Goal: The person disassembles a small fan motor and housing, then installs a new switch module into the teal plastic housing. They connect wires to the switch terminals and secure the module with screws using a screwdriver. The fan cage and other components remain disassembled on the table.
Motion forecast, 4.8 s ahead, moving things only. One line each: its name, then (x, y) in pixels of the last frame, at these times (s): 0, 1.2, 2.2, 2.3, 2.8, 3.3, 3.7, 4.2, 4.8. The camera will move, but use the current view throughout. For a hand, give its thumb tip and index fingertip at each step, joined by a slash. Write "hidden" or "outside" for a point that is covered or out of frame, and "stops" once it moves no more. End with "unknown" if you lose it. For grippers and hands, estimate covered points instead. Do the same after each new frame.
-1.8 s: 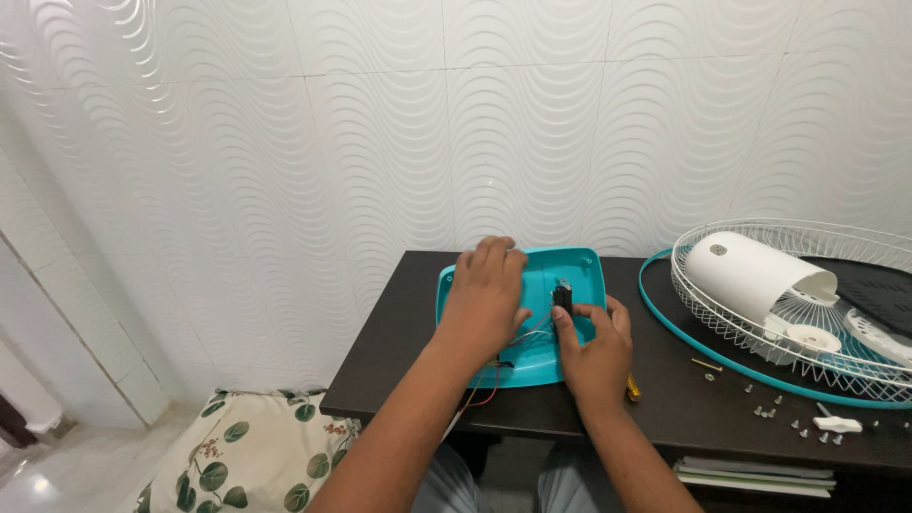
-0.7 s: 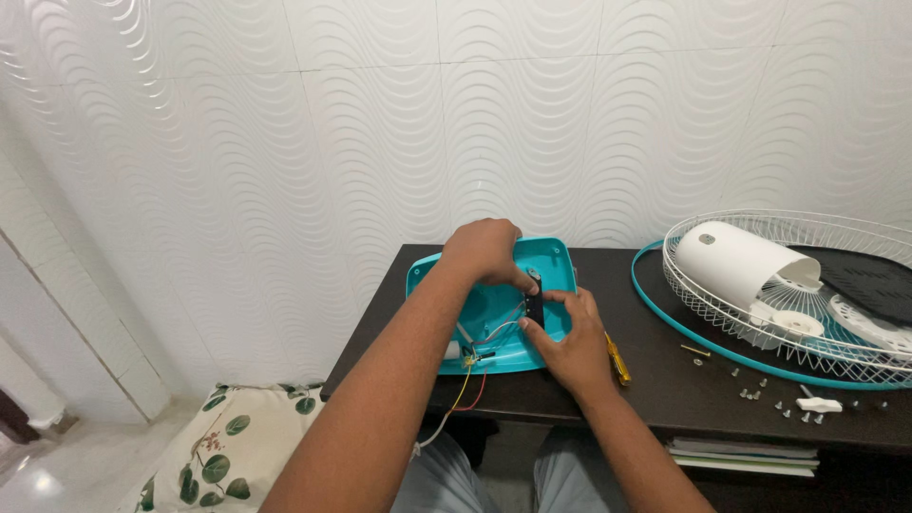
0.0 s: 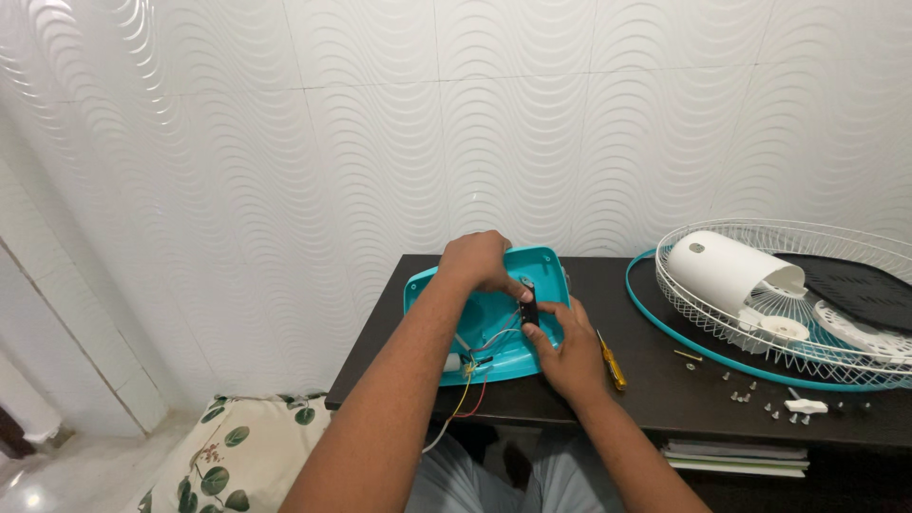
small silver screw: hidden hidden hidden hidden hidden hidden hidden (776, 412) (709, 411)
right hand: (525, 326)/(539, 306) (750, 416)/(757, 406) (776, 425)/(787, 410) (776, 427)/(786, 413) (828, 429)/(839, 414) (823, 439)/(834, 426) (787, 427)/(801, 409) (768, 420)/(780, 411) (714, 421)/(718, 416)

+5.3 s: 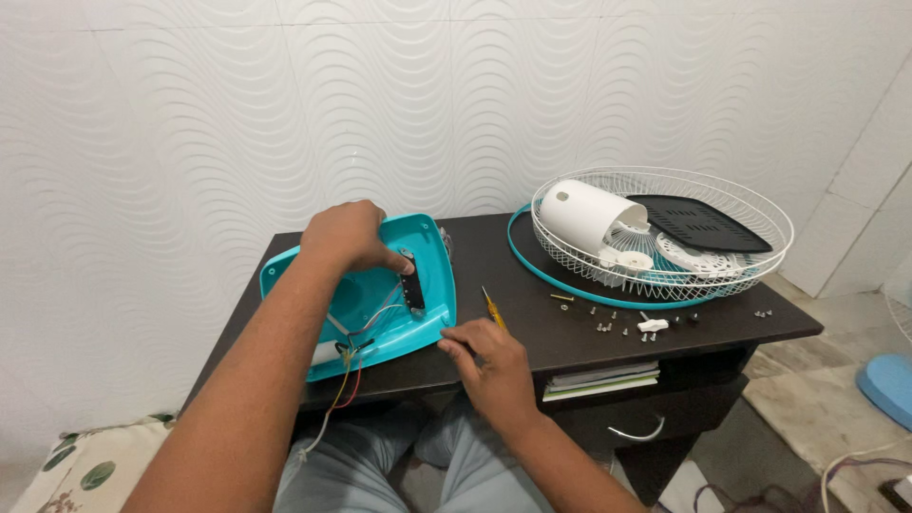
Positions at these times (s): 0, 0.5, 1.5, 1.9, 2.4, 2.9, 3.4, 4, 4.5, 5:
small silver screw: (442, 335) (421, 261) (408, 255) stops
right hand: (443, 345)/(446, 334) (423, 267)/(424, 256) (411, 256)/(409, 246) (409, 256)/(413, 249) (405, 250)/(419, 253) (404, 246)/(416, 244) (408, 259)/(406, 249) (402, 252)/(412, 250) (403, 259)/(407, 250) (403, 262)/(409, 251)

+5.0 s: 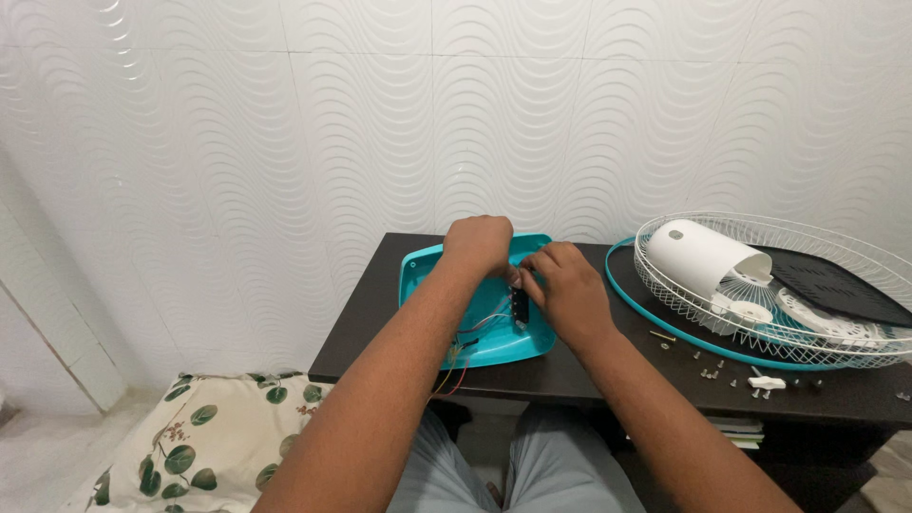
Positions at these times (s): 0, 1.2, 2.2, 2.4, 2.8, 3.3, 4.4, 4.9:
small silver screw: hidden hidden hidden (754, 393) (703, 376) (628, 358) hidden hidden
right hand: (522, 276)/(528, 267) (634, 363)/(636, 359) (744, 398)/(758, 383) (737, 396)/(748, 386) (700, 385)/(706, 386) (626, 360)/(629, 354) (567, 358)/(591, 336) (581, 351)/(585, 328)

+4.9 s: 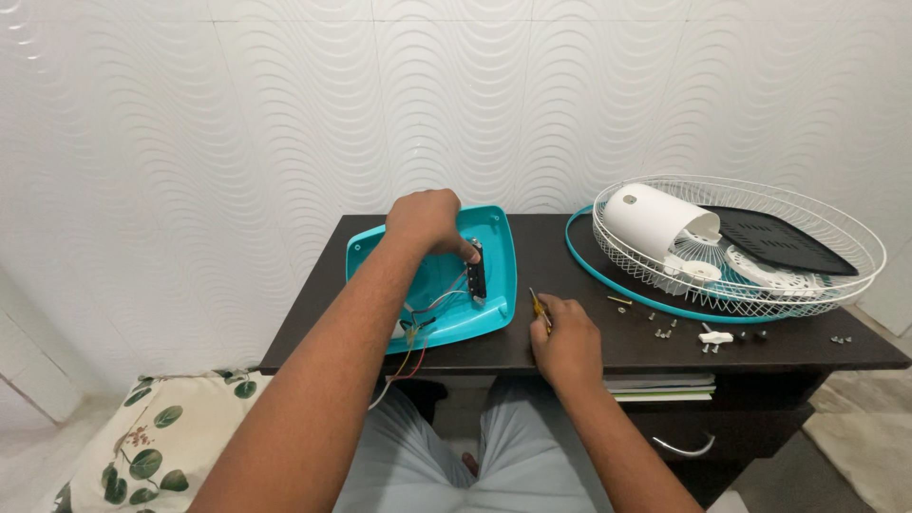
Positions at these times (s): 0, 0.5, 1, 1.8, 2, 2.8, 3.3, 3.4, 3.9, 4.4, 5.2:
black switch module: (476, 272) (477, 275) (475, 265) (468, 255) (462, 260) (470, 267) (471, 277) stops
yellow-handled screwdriver: (542, 311) (546, 292) (534, 272) (500, 270) (495, 274) (508, 268) (504, 260) (503, 261) (502, 260) (506, 255) (496, 251)
left hand: (473, 269)/(445, 232) (473, 271)/(447, 232) (471, 262)/(446, 226) (463, 249)/(438, 216) (460, 252)/(436, 219) (465, 259)/(437, 225) (467, 266)/(440, 231) stops
right hand: (539, 319)/(542, 296) (539, 291)/(541, 293) (525, 268)/(528, 261) (503, 289)/(494, 261) (501, 298)/(492, 265) (503, 274)/(501, 253) (496, 264)/(498, 246) (496, 269)/(496, 248) (495, 269)/(495, 247) (499, 263)/(499, 243) (494, 258)/(499, 249)

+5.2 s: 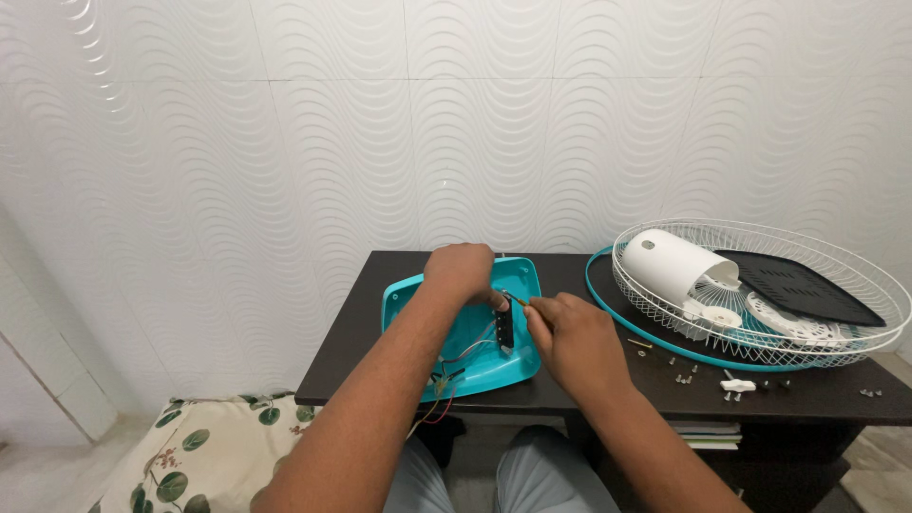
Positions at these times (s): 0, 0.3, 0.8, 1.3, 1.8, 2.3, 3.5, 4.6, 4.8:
right hand: (527, 314)/(531, 305) (529, 321)/(545, 304) (524, 299)/(543, 306) (529, 300)/(554, 301) (533, 308)/(539, 291) (528, 316)/(541, 292) (516, 300)/(545, 299) (530, 314)/(527, 301) (527, 311)/(539, 308)

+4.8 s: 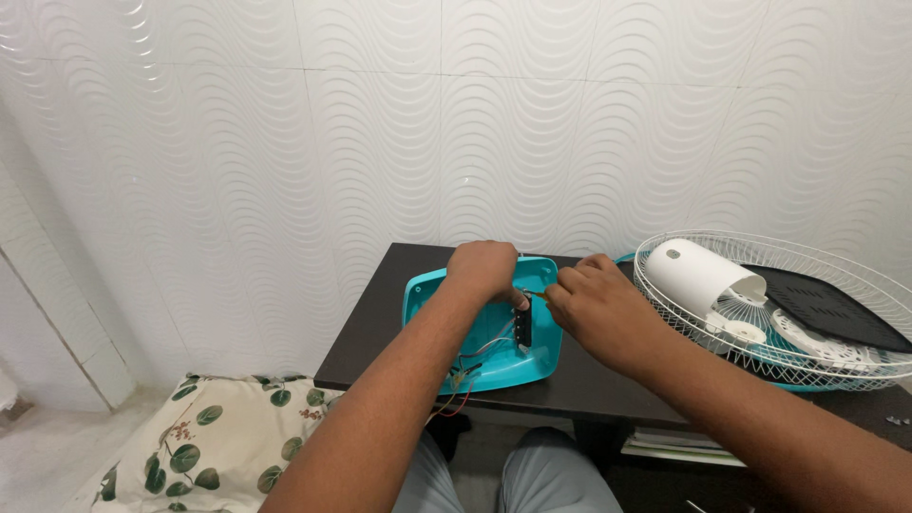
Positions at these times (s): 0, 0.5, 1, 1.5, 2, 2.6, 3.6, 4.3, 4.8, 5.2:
yellow-handled screwdriver: (543, 295) (542, 293) (546, 294) (540, 294) (535, 291) (546, 291) (544, 296) (540, 298) (544, 297) (637, 312)
right hand: (552, 310)/(564, 309) (561, 316)/(556, 294) (545, 299)/(574, 299) (563, 314)/(556, 302) (559, 318)/(555, 302) (547, 294)/(567, 297) (546, 301)/(552, 296) (570, 326)/(558, 302) (550, 304)/(554, 307) (619, 324)/(640, 330)

